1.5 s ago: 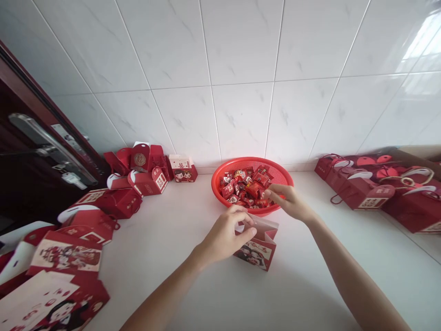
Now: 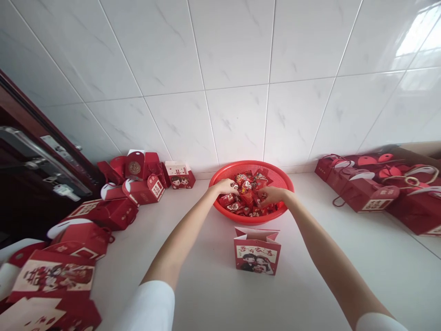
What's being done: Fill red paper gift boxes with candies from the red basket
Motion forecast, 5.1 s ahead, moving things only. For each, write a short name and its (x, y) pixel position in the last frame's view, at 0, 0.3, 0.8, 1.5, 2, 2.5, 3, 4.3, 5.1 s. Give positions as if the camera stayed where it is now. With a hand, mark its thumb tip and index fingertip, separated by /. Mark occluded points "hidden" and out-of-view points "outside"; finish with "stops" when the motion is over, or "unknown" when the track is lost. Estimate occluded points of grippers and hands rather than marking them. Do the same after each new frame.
bunch of red wrapped candies: hidden hidden (254, 191) (260, 182) (262, 187) (262, 189) (276, 176) (263, 180) (268, 174)
left hand: (238, 195)/(234, 190) (240, 200)/(241, 194) (244, 192)/(240, 190) (245, 180)/(240, 183) (243, 174)/(238, 179) (264, 174)/(261, 175) (266, 202)/(269, 192) (257, 167)/(247, 178) (254, 195)/(259, 194)
right hand: (259, 208)/(258, 201) (259, 204)/(259, 201) (259, 188)/(262, 189) (265, 176)/(268, 179) (264, 177)/(266, 180) (255, 181)/(256, 180) (277, 162)/(276, 169) (265, 172)/(266, 174) (272, 166)/(271, 172)

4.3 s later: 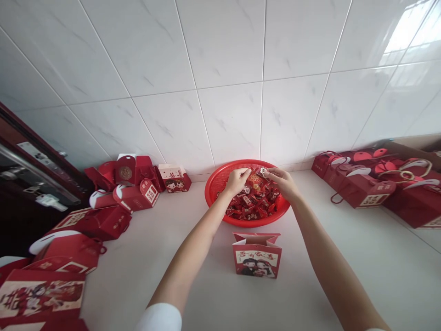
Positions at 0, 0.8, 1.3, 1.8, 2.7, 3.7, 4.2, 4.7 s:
bunch of red wrapped candies: (260, 180) (265, 174) (265, 173) (266, 175) (266, 183) (271, 181) stops
red candy packet with white label: hidden hidden (249, 195) (237, 195) (242, 196) hidden hidden hidden
small red wrapped candy: hidden hidden hidden hidden hidden hidden (254, 206) (245, 194)
left hand: (254, 168)/(244, 180) (252, 196)/(257, 195) (249, 203)/(252, 199) (247, 201)/(243, 190) (237, 199)/(239, 184) (243, 213)/(253, 211) (253, 212)/(259, 212) (255, 201)/(253, 190)
right hand: (262, 173)/(263, 174) (269, 166)/(269, 172) (268, 168)/(268, 172) (275, 173)/(269, 173) (274, 180)/(268, 177) (277, 177)/(276, 182) (277, 177)/(276, 181) (280, 174)/(275, 177)

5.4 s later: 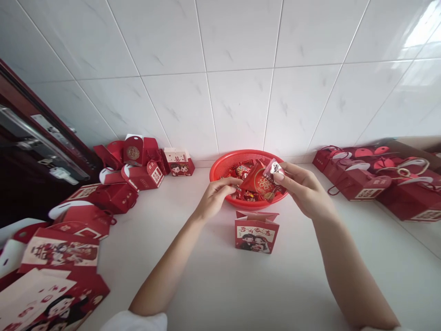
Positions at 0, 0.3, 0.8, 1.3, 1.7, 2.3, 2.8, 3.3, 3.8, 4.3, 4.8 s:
red wedding gift box with couple picture: (256, 234) (256, 234) (256, 233) (252, 223) (250, 222) (249, 226) (249, 225) (249, 225) (249, 222) (248, 226) (248, 232)
bunch of red wrapped candies: (264, 179) (275, 179) (274, 180) (270, 182) (267, 183) (249, 199) (250, 198) (246, 207) hidden hidden hidden
left hand: (238, 187)/(243, 183) (250, 213)/(253, 205) (252, 215)/(257, 214) (245, 205)/(247, 211) (247, 211)/(251, 201) (250, 219)/(244, 208) (249, 219)/(248, 202) (248, 221)/(251, 195) (248, 218)/(249, 194) (240, 217)/(240, 188) (240, 204)/(243, 197)
right hand: (274, 174)/(264, 174) (283, 172)/(277, 177) (282, 172)/(275, 176) (277, 176)/(272, 180) (275, 180)/(269, 183) (252, 196)/(257, 200) (253, 199)/(247, 201) (250, 209)/(240, 213) (260, 199)/(255, 187) (260, 212)/(256, 198) (261, 203)/(257, 201)

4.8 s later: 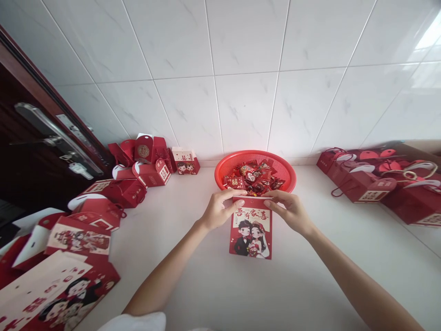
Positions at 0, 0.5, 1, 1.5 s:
red wedding gift box with couple picture: (251, 228) (251, 217) stops
left hand: (244, 201)/(247, 195) (243, 195)/(242, 200) (243, 207)/(245, 204) (245, 203)/(243, 206)
right hand: (264, 200)/(261, 199) (266, 191)/(259, 198) (261, 204)/(258, 207) (260, 207)/(257, 210)

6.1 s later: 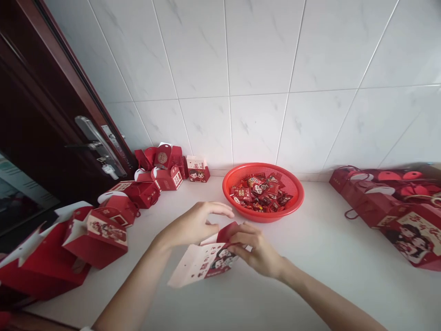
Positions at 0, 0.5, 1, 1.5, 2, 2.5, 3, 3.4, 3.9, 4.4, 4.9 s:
red gift box with cream top: (207, 259) (252, 260) (258, 260) (252, 240) (252, 256) (254, 249) stops
left hand: (220, 228)/(235, 218) (243, 248)/(250, 236) (256, 236)/(244, 236) (253, 217)/(237, 231) (256, 211)/(234, 219) (253, 206)/(243, 219) (253, 213)/(251, 214) (259, 221)/(256, 209) (248, 216)/(250, 209) (256, 211)/(261, 204) (268, 191)/(262, 184)
right hand: (228, 247)/(226, 250) (249, 231)/(249, 237) (256, 240)/(247, 234) (259, 219)/(275, 235) (272, 189)/(273, 203) (267, 215)/(260, 207) (268, 215)/(268, 213) (271, 197)/(267, 194) (273, 194)/(270, 190) (270, 188)/(274, 187) (269, 182)/(268, 186)

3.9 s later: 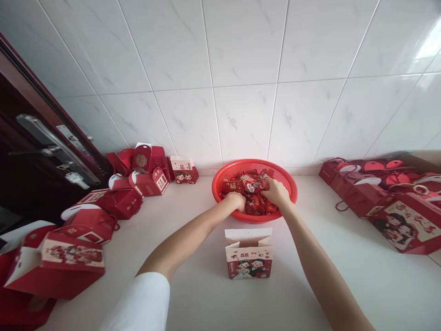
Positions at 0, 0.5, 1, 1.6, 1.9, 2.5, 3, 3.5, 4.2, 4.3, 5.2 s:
bunch of red wrapped candies: (262, 185) (262, 187) (261, 184) (258, 186) (260, 188) (271, 184) (270, 185) (269, 185) (268, 184) (268, 184) (273, 183)
left hand: (241, 218)/(243, 209) (249, 212)/(254, 204) (261, 190)/(254, 183) (254, 178)/(258, 178) (250, 177)/(256, 178) (251, 184)/(254, 191) (246, 201)/(253, 199) (254, 205)/(254, 208) (253, 178)/(252, 187) (252, 176)/(253, 183) (243, 200)/(251, 197)
right hand: (265, 192)/(263, 189) (262, 187)/(266, 185) (261, 181)/(260, 185) (255, 184)/(255, 178) (258, 187)/(258, 182) (267, 177)/(269, 178) (264, 178)/(267, 180) (265, 178)/(269, 180) (265, 177)/(266, 178) (265, 176)/(266, 178) (270, 174)/(268, 172)

